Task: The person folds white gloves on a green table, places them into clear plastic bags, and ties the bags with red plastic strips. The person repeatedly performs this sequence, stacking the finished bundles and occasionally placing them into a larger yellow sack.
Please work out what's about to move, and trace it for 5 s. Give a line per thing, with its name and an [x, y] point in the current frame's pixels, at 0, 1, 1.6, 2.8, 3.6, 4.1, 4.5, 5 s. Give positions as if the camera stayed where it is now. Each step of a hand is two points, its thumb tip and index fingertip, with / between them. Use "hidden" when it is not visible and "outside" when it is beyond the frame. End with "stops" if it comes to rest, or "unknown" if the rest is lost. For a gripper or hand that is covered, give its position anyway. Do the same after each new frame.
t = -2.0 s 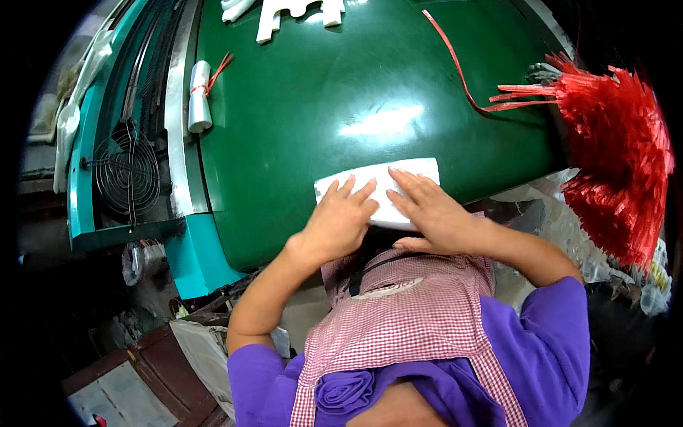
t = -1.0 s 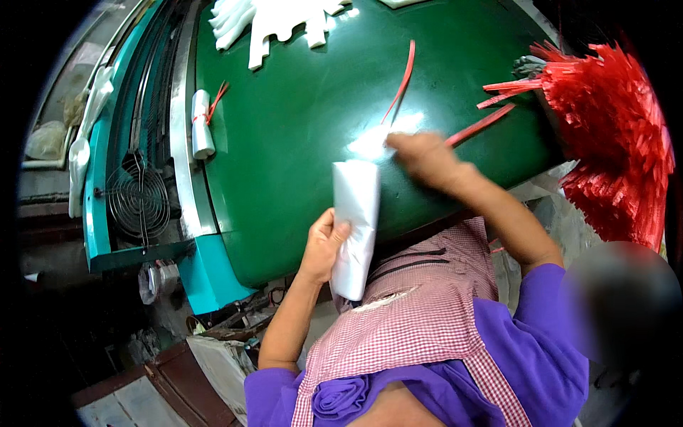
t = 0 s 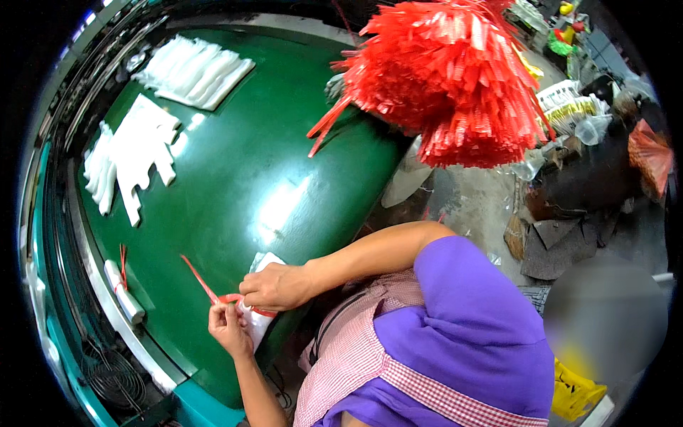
white plastic bag stack: [259, 299] [255, 307] [141, 274] [131, 273] stops
white plastic bag stack: [141, 144] [141, 144] [120, 174] [215, 277] [206, 274] [206, 281] [245, 310] [243, 304]
red plastic strip: [226, 298] [222, 314] [134, 266] [129, 268] stops
left hand: [229, 303]/[230, 306] [203, 302]/[202, 309] [172, 302]/[161, 298] [266, 340]/[265, 331] [256, 295]/[255, 283] [256, 291]/[250, 278] [268, 334]/[270, 322] [267, 314]/[263, 296]
right hand: [262, 309]/[256, 301] [279, 332]/[264, 322] [155, 200]/[144, 188] [340, 277]/[300, 273] [257, 256]/[240, 237] [286, 305]/[258, 289] [287, 284]/[254, 277] [292, 281]/[272, 273]

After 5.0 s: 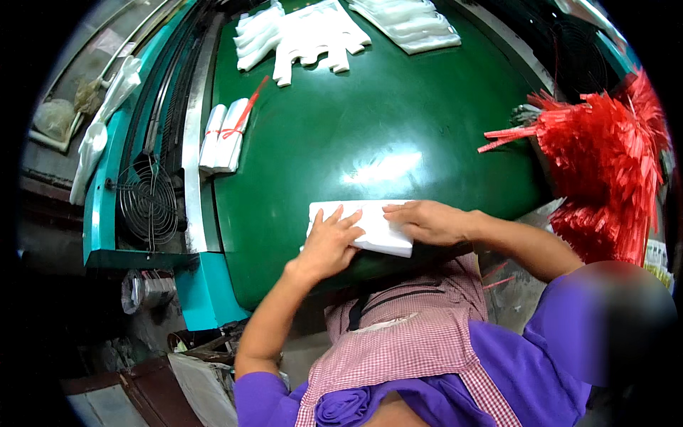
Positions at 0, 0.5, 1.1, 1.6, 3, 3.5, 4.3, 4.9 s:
white plastic bag stack: [363, 226] [395, 222] [358, 268] [363, 247] [237, 143] stops
white plastic bag stack: [315, 34] [315, 34] [315, 34] [315, 34] [315, 34] [326, 58] [371, 178] [373, 189]
red plastic strip: hidden hidden [376, 172] [334, 219] [248, 140] stops
left hand: [351, 250]/[360, 233] [360, 234]/[358, 213] [335, 272]/[340, 257] [355, 237]/[355, 216] [263, 164]/[260, 152] [265, 168]/[263, 155] [339, 280]/[353, 257] [367, 248]/[378, 233]
right hand: [401, 238]/[385, 220] [388, 194]/[386, 185] [351, 281]/[346, 276] [365, 225]/[355, 236] [305, 112]/[292, 96] [330, 90]/[337, 77] [446, 253]/[424, 227] [387, 232]/[386, 227]

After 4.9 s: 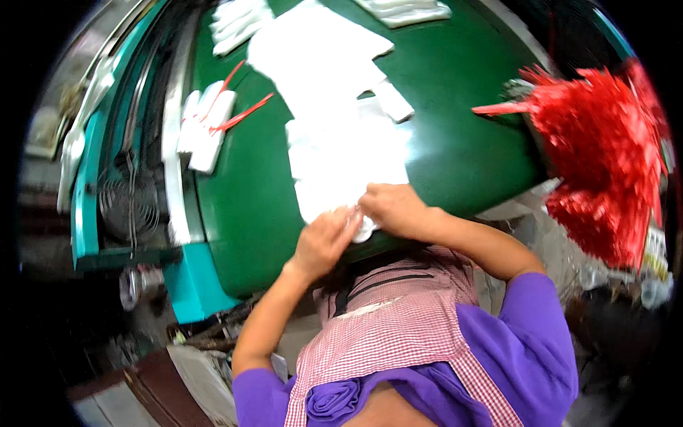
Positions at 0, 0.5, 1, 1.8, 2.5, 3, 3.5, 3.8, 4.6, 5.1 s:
white plastic bag stack: [348, 171] [340, 153] [346, 186] [352, 216] [361, 228] [292, 220] [300, 211] [266, 210] [331, 225] [345, 216]
red plastic strip: hidden hidden hidden hidden hidden [330, 236] [333, 220] [328, 209] [318, 191] [305, 196]
red plastic strip: hidden hidden hidden hidden hidden hidden hidden [362, 180] [452, 44] [452, 44]
left hand: [345, 233]/[355, 217] [327, 194]/[329, 178] [317, 229]/[333, 216] [342, 251]/[352, 228] [351, 232]/[349, 216] [286, 225]/[305, 205] [287, 220]/[298, 203] [258, 217]/[265, 200] [329, 223]/[334, 208] [315, 201]/[318, 202]
right hand: [367, 215]/[365, 209] [348, 214]/[345, 180] [375, 176]/[361, 161] [380, 250]/[368, 213] [468, 96]/[465, 96] [383, 295]/[384, 286] [329, 230]/[328, 219] [371, 172]/[365, 184] [348, 229]/[352, 234] [336, 242]/[340, 235]

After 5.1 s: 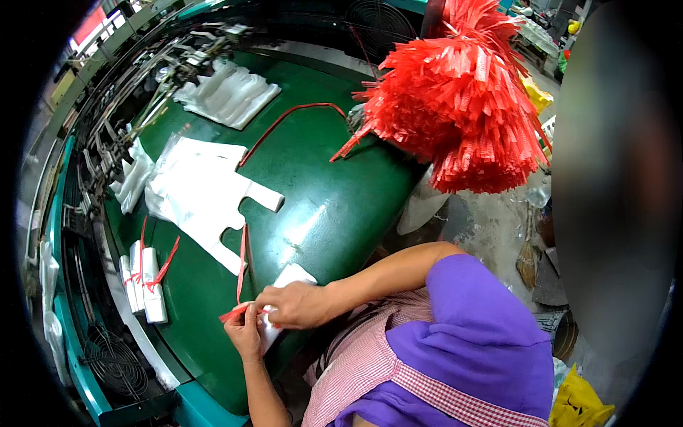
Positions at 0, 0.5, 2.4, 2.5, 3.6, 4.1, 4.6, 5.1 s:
white plastic bag stack: [280, 304] [284, 301] [174, 299] stops
white plastic bag stack: [203, 194] [203, 194] [262, 263] [263, 262] [261, 259] stops
red plastic strip: [241, 304] [281, 325] [169, 291] stops
left hand: [252, 304]/[255, 303] [276, 320]/[274, 321] [299, 358]/[288, 331] [297, 357]/[286, 331] [288, 355]/[277, 341] [293, 350]/[285, 347] [314, 364]/[307, 360] [292, 354]/[290, 338]
right hand: [282, 328]/[282, 321] [273, 316]/[276, 313] [259, 282]/[240, 260] [257, 277]/[237, 253] [286, 281]/[283, 275] [285, 276]/[280, 268] [287, 272]/[282, 264] [286, 271]/[281, 262]

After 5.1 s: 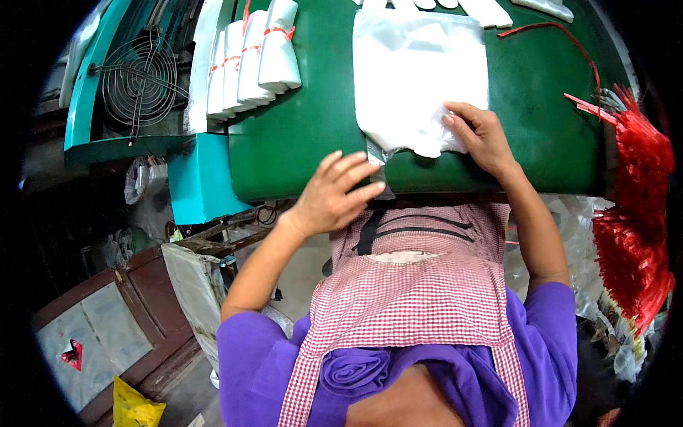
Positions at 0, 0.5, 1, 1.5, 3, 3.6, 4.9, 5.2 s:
white plastic bag stack: [420, 81] [416, 70] [413, 50] [408, 64] [400, 102] [403, 86] [403, 145] [396, 119]
single clear plastic bag: [378, 169] [378, 169] [416, 124] [542, 186] hidden hidden hidden hidden
left hand: [361, 195]/[382, 182] [387, 106]/[378, 102] [353, 77]/[345, 83] [351, 123]/[359, 112] [339, 184]/[347, 176] [394, 135]/[396, 121] [367, 172]/[384, 161] [384, 137]/[391, 127]
right hand: [444, 119]/[443, 106] [443, 119]/[449, 89] [428, 124]/[427, 117] [554, 205]/[554, 202] [460, 189]/[442, 164] [418, 133]/[418, 122] [437, 136]/[423, 112] [443, 144]/[417, 131]

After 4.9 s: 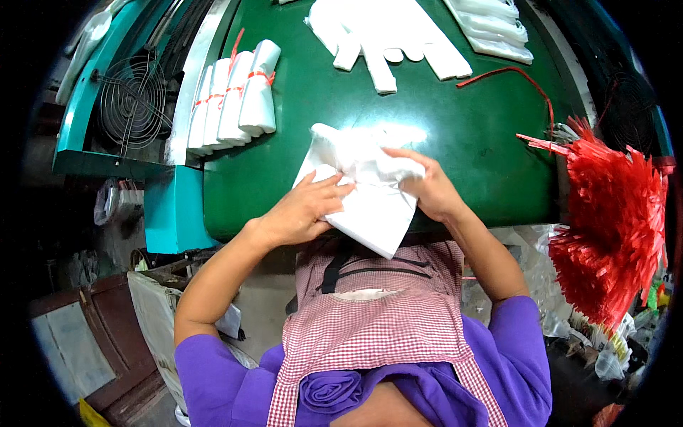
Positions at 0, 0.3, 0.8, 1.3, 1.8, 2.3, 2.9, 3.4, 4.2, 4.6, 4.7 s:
white plastic bag stack: [363, 190] [356, 167] [363, 190] [394, 189] [372, 226] [369, 158] [394, 191] [393, 179] [272, 78] [280, 75] [280, 75]
white plastic bag stack: [384, 30] [384, 30] [384, 30] [384, 30] [384, 30] [384, 30] [384, 30] [384, 30] [379, 26] [393, 98] [393, 109]
red plastic strip: [519, 70] [519, 70] [519, 70] [519, 70] [460, 84] [382, 188] [371, 154] [362, 210] [282, 75] [288, 65] [288, 65]
left hand: [330, 215]/[345, 205] [346, 183]/[353, 174] [326, 229]/[337, 205] [356, 192]/[361, 167] [348, 233]/[350, 212] [347, 179]/[352, 152] [356, 160]/[359, 158] [364, 188]/[361, 189] [284, 115]/[286, 103] [327, 164]/[329, 134] [341, 216]/[350, 179]
right hand: [395, 181]/[382, 160] [400, 188]/[376, 177] [382, 228]/[382, 195] [516, 118]/[528, 112] [431, 138]/[421, 133] [431, 251]/[423, 244] [368, 197]/[373, 186] [366, 178]/[357, 172] [367, 53]/[369, 39] [394, 167]/[403, 161] [394, 184]/[394, 173]

